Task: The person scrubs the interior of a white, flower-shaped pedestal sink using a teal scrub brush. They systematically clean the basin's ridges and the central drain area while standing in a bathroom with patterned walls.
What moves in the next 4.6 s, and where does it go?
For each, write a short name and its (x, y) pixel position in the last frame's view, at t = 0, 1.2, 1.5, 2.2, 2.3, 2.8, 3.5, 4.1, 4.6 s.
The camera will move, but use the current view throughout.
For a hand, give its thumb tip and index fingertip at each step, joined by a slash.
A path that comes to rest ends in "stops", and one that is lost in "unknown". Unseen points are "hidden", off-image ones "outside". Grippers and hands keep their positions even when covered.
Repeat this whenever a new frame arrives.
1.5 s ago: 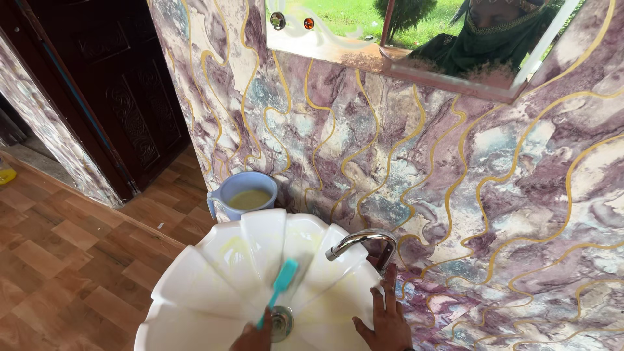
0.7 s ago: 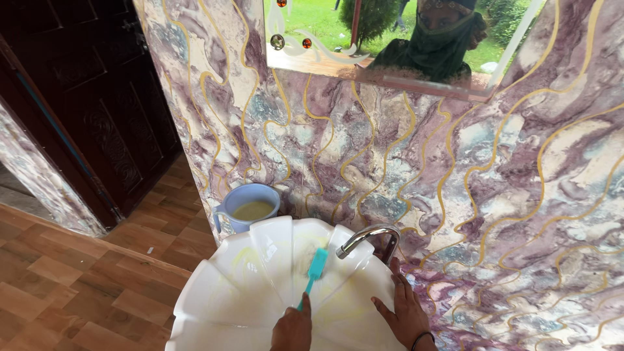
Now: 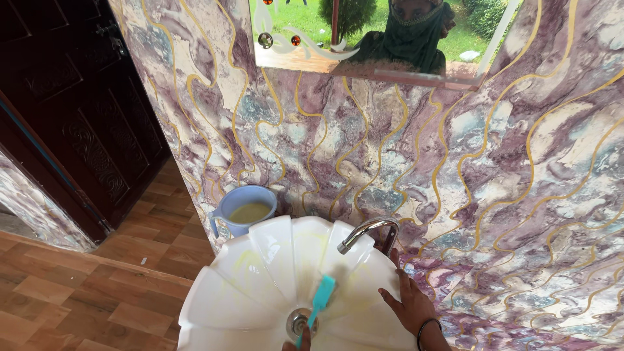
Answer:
teal scrub brush: (314, 313) (328, 278) (319, 316) (302, 284) (306, 281) (305, 278) (307, 291) (309, 296) (308, 287)
left hand: (301, 330)/(301, 300) (317, 324)/(322, 293) (300, 336)/(305, 303) (292, 325)/(296, 296) (296, 323)/(299, 295) (298, 319)/(300, 293) (303, 332)/(298, 312) (309, 329)/(304, 307) (311, 330)/(306, 304)

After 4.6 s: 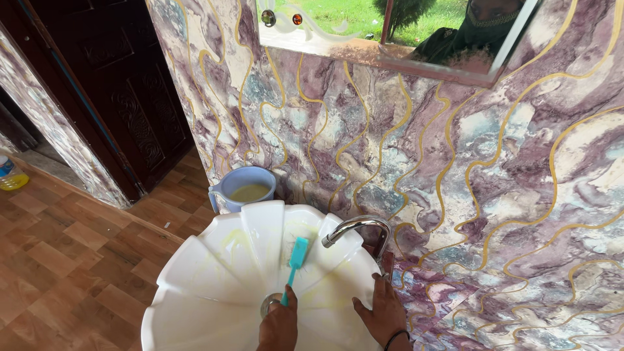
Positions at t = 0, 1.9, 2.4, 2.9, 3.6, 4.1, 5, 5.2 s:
teal scrub brush: (292, 276) hidden (288, 276) (239, 256) (249, 288) (250, 298) (280, 244) (275, 294)

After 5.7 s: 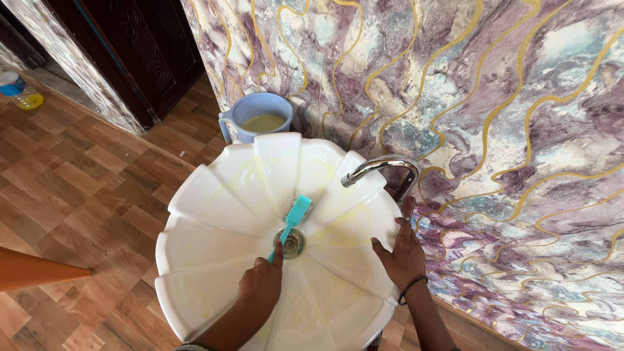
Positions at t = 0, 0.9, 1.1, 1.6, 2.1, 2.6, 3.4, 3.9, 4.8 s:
teal scrub brush: (287, 231) (271, 215) (257, 205) (262, 197) (253, 203) (248, 213) (255, 205) (295, 196) (313, 194)
left hand: (269, 269)/(274, 236) (254, 255)/(258, 224) (245, 246)/(247, 216) (247, 237)/(252, 207) (239, 246)/(244, 216) (234, 250)/(238, 222) (244, 248)/(245, 216) (278, 236)/(283, 205) (295, 241)/(303, 207)

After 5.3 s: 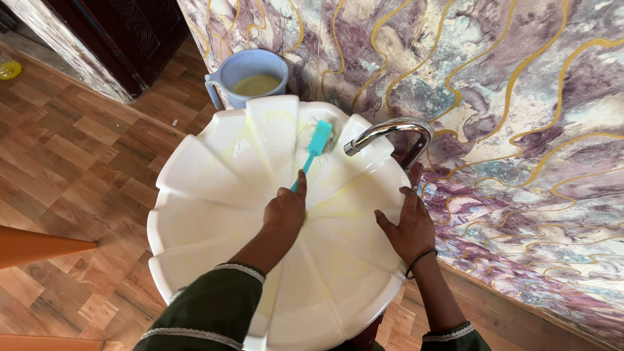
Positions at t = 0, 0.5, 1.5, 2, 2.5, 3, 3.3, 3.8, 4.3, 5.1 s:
teal scrub brush: (308, 162) (292, 159) (293, 177) (300, 178) (290, 218) (304, 206) (309, 231) (296, 228) (317, 232) (354, 217)
left hand: (289, 208)/(295, 174) (280, 208)/(282, 173) (285, 220)/(280, 184) (288, 221)/(286, 185) (268, 265)/(276, 225) (278, 250)/(289, 215) (275, 274)/(294, 239) (264, 269)/(283, 232) (281, 276)/(303, 238) (315, 266)/(336, 227)
right hand: (378, 212)/(405, 187) (378, 212)/(404, 189) (379, 209)/(408, 189) (379, 210)/(408, 191) (379, 208)/(408, 188) (382, 202)/(409, 188) (383, 201)/(409, 189) (385, 198)/(409, 187) (394, 195)/(411, 185) (409, 196)/(415, 181)

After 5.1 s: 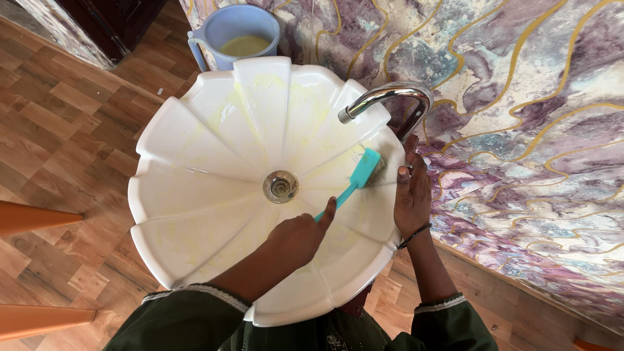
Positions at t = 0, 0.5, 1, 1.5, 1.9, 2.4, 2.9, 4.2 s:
teal scrub brush: (346, 193) (339, 177) (330, 167) (319, 171) (291, 191) (297, 202) (282, 209) (294, 141)
left hand: (305, 243)/(327, 203) (304, 226)/(322, 188) (298, 212)/(315, 173) (291, 211)/(305, 176) (267, 237)/(279, 199) (268, 241)/(284, 207) (253, 246)/(266, 211) (282, 188)/(282, 150)

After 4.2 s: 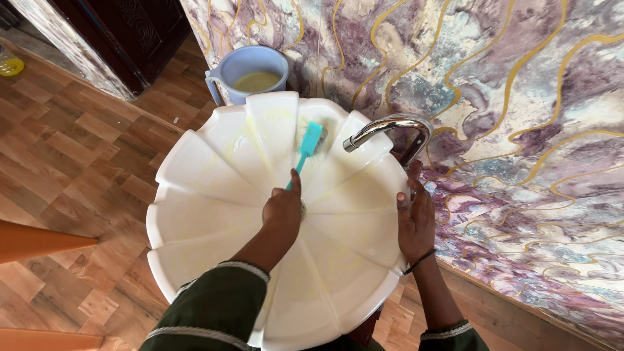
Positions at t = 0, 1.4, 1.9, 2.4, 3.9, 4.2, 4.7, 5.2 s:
teal scrub brush: (300, 164) (322, 223) (293, 261) (281, 267) (228, 233) (241, 167) (281, 151) (265, 162)
left hand: (289, 209)/(289, 172) (367, 293)/(350, 254) (169, 184)/(167, 189) (166, 178)/(173, 193) (149, 179)/(175, 178) (147, 180)/(174, 179) (158, 182)/(174, 180) (168, 182)/(179, 186)
right hand: (403, 195)/(414, 180) (336, 235)/(337, 214) (317, 267)/(320, 262) (308, 285)/(306, 272) (253, 250)/(250, 236) (255, 196)/(256, 183) (291, 174)/(296, 164) (275, 182)/(280, 177)

